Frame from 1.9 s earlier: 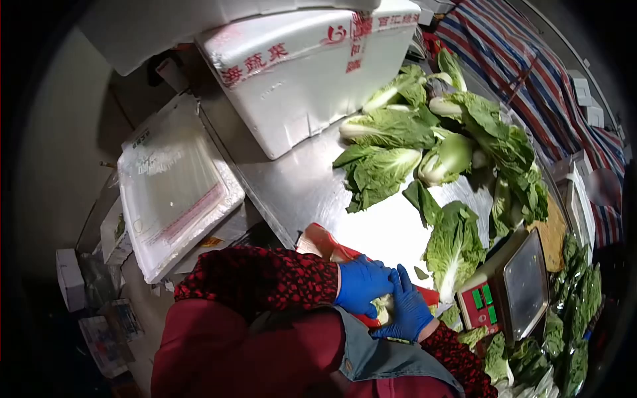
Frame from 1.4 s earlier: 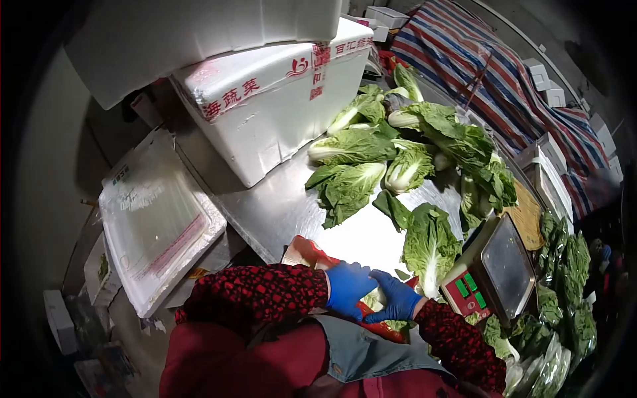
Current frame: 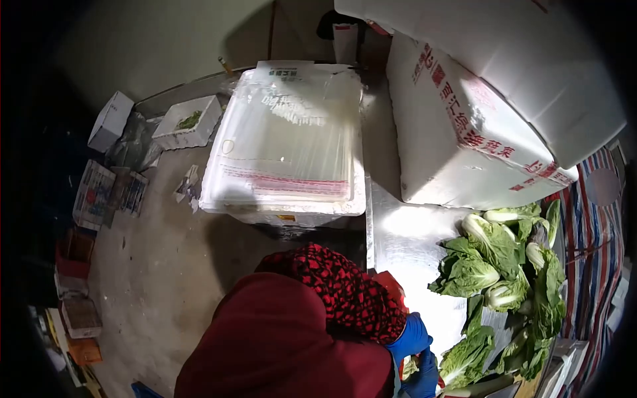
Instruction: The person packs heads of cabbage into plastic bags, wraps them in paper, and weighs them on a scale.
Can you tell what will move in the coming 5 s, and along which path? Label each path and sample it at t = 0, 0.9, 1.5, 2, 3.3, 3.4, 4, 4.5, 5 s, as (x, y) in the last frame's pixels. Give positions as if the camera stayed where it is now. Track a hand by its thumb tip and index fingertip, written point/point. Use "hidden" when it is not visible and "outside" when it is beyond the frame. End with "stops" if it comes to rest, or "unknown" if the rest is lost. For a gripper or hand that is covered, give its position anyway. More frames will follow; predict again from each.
red wrapping sheet: (391, 294) (377, 275) (387, 272) (379, 269) (405, 270) (409, 265) (432, 288) (469, 342) (440, 331)
clear printed plastic bag: (289, 134) (292, 131) (295, 138) (293, 140) (363, 171) (371, 180) (414, 228) (458, 283) (452, 283)
left hand: (389, 370)/(415, 341) (262, 152)/(265, 149) (285, 153)/(286, 153) (294, 163)/(294, 160) (396, 237)/(403, 232) (404, 254)/(410, 250) (412, 325)/(417, 308) (451, 361)/(460, 344) (429, 339)/(431, 330)
right hand: (392, 372)/(435, 339) (394, 335)/(440, 287) (398, 345)/(439, 293) (397, 339)/(430, 288) (404, 307)/(434, 276) (401, 307)/(429, 275) (412, 343)/(474, 322) (449, 374)/(493, 372) (417, 362)/(450, 356)

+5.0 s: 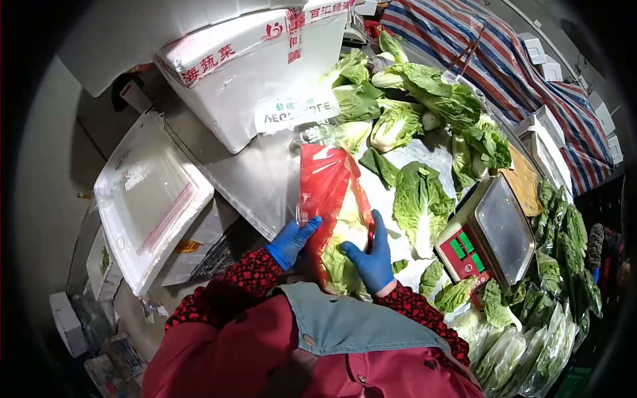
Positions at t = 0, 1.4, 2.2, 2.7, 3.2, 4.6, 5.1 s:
red wrapping sheet: (330, 204) (316, 197) (328, 213) (327, 205) (293, 226) (344, 193) (342, 200)
clear printed plastic bag: (314, 164) (309, 168) (327, 178) (326, 171) (357, 151) (355, 166) (352, 169)
left hand: (320, 219)/(329, 211) (324, 227)/(329, 223) (299, 248)/(298, 232) (306, 228)/(312, 224) (292, 105)/(290, 127) (358, 251)/(342, 202) (334, 221)/(336, 217)
right hand: (341, 246)/(373, 214) (335, 231)/(352, 218) (361, 259)/(364, 258) (365, 233)/(368, 238) (409, 120)/(412, 130) (383, 255)/(405, 236) (382, 244)/(400, 229)

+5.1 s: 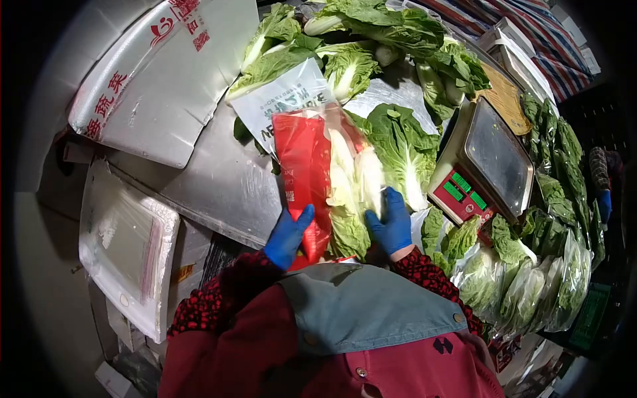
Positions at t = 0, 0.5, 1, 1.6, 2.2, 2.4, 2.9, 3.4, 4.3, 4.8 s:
red wrapping sheet: (309, 179) (311, 171) (329, 159) (267, 197) stops
clear printed plastic bag: (309, 139) (299, 122) (300, 78) (487, 32) (516, 364) (486, 373) (438, 316) hidden hidden hidden
pale cabbage head: hidden hidden hidden (310, 172) (310, 172) (310, 172) (310, 172) (310, 172) (302, 173) (291, 196)
pale cabbage head: hidden hidden hidden (380, 196) (380, 196) (380, 196) (380, 196) (380, 196) (406, 188) (399, 182)
pale cabbage head: (370, 184) (373, 159) (378, 162) (389, 162) (389, 162) (389, 162) (389, 162) (389, 162) (379, 158) (373, 153)
left hand: (307, 205)/(309, 197) (280, 168)/(280, 171) (253, 45)/(257, 49) (435, 24)/(446, 17) (512, 340)/(531, 315) (500, 336)/(515, 320) (475, 328)/(483, 322) (313, 262)/(323, 240) (286, 212)/(287, 171) (270, 212)/(285, 173)
right hand: (369, 213)/(384, 190) (340, 214)/(374, 165) (368, 216)/(387, 182) (429, 243)/(499, 158) (510, 371)/(517, 366) (481, 378)/(484, 376) (430, 335)/(431, 335) (459, 300)/(460, 294) (398, 189)/(397, 159) (405, 194)/(400, 160)

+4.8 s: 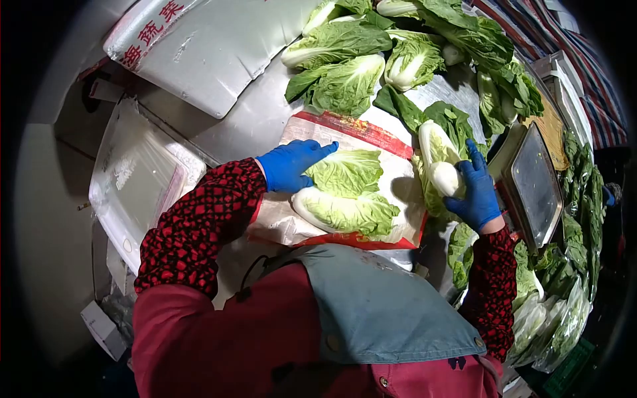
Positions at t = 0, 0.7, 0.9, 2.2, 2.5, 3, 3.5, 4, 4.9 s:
red wrapping sheet: (343, 184) (343, 184) (343, 184) (343, 184) (343, 184) (343, 184) (343, 184) (343, 184) (280, 193)
pale cabbage head: (338, 171) (321, 168) (321, 168) (321, 168) (321, 168) (321, 168) (321, 168) (321, 168) (288, 185)
pale cabbage head: (343, 212) (343, 212) (343, 212) (343, 212) (343, 212) (343, 212) (343, 212) (333, 214) (311, 220)
pale cabbage head: (448, 184) (392, 204) (392, 204) (403, 208) (367, 200) (379, 206) (360, 225) (385, 227) hidden
pale cabbage head: (436, 149) (436, 149) (433, 158) (394, 166) (394, 166) (373, 158) (383, 190) (383, 190) (347, 223)
left hand: (311, 183)/(336, 146) (347, 236)/(351, 177) (347, 236)/(351, 178) (344, 242)/(359, 164) (341, 245)/(363, 166) (352, 208)/(366, 188) (348, 201)/(363, 183) (357, 236)/(367, 196) (299, 245)/(308, 228)
right hand: (451, 198)/(455, 162) (390, 185)/(401, 147) (425, 161)/(450, 131) (408, 228)/(410, 191) (377, 216)/(371, 183) (375, 173)/(379, 140) (366, 243)/(363, 201) (381, 164)/(384, 145) (351, 235)/(351, 189)

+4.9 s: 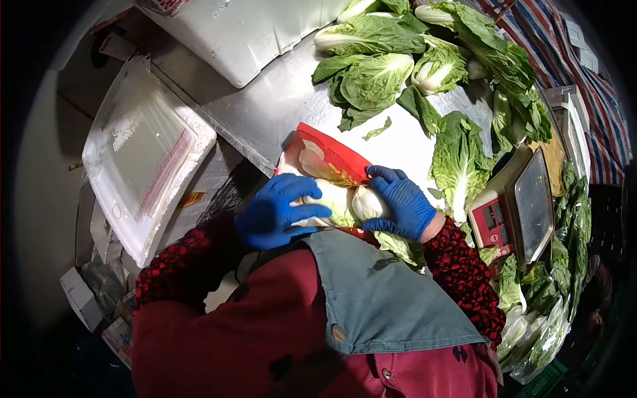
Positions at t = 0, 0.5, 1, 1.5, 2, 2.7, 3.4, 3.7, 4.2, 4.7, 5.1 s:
red wrapping sheet: (328, 169) (325, 186) (340, 193) (362, 233) (340, 227) (370, 230) (301, 212) (263, 195) (226, 186) (236, 188) (188, 202)
clear printed plastic bag: (142, 154) (142, 154) (142, 154) (142, 154) (142, 154) (142, 154) (142, 154) (142, 154) (142, 154) (140, 142) (131, 148)
pale cabbage head: (318, 164) (326, 165) (329, 162) (294, 189) hidden hidden hidden hidden hidden (218, 164) (169, 183)
pale cabbage head: (328, 204) (336, 204) (360, 213) hidden hidden hidden hidden hidden hidden (257, 182) (198, 196)
pale cabbage head: (376, 211) (382, 214) (391, 198) hidden hidden hidden hidden hidden hidden (259, 189) (186, 193)
left hand: (314, 229)/(327, 212) (310, 223)/(314, 217) (332, 218)/(328, 212) (367, 214)/(362, 207) (354, 235)/(372, 173) (368, 243)/(374, 204) (364, 240)/(368, 222) (341, 228)/(344, 217) (304, 217)/(304, 205) (142, 181)/(140, 177) (132, 160)/(133, 161)
right hand: (366, 224)/(371, 179) (369, 209)/(370, 163) (373, 192)/(374, 156) (374, 209)/(368, 182) (360, 248)/(365, 195) (366, 256)/(356, 180) (336, 261)/(328, 200) (342, 257)/(331, 208) (307, 244)/(297, 197) (293, 219)/(283, 155) (246, 216)/(214, 156)

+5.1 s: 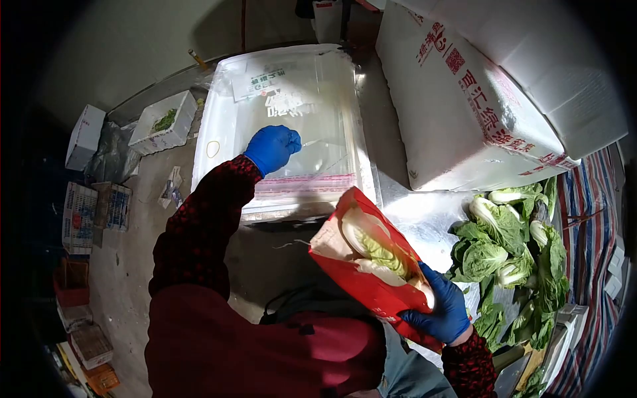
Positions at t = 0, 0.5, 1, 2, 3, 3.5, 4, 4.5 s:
red wrapping sheet: (368, 269) (379, 232) (409, 248) (453, 261) (501, 290) (430, 269) (425, 275) (477, 314)
clear printed plastic bag: (289, 124) (307, 148) (361, 151) (445, 190) (528, 226) (452, 248) (444, 247) (484, 241)
pale cabbage head: (373, 244) (377, 220) (409, 233) hidden hidden (456, 258) (456, 259) hidden
pale cabbage head: (378, 272) (365, 235) hidden hidden hidden hidden hidden hidden
pale cabbage head: (423, 292) (408, 261) (430, 276) hidden hidden (426, 314) (421, 310) (498, 328)
left hand: (298, 146)/(295, 147) (358, 200)/(359, 195) (394, 226)/(399, 220) (451, 325)/(455, 314) (485, 330)/(491, 292) (418, 302)/(407, 298) (395, 305)/(387, 302) (477, 263)/(466, 277)
right hand: (403, 314)/(419, 262) (396, 280)/(414, 237) (414, 293)/(439, 257) (447, 309)/(487, 287) (486, 325)/(518, 325) (429, 338)/(441, 319) (429, 326)/(439, 316) (524, 298)/(531, 287)

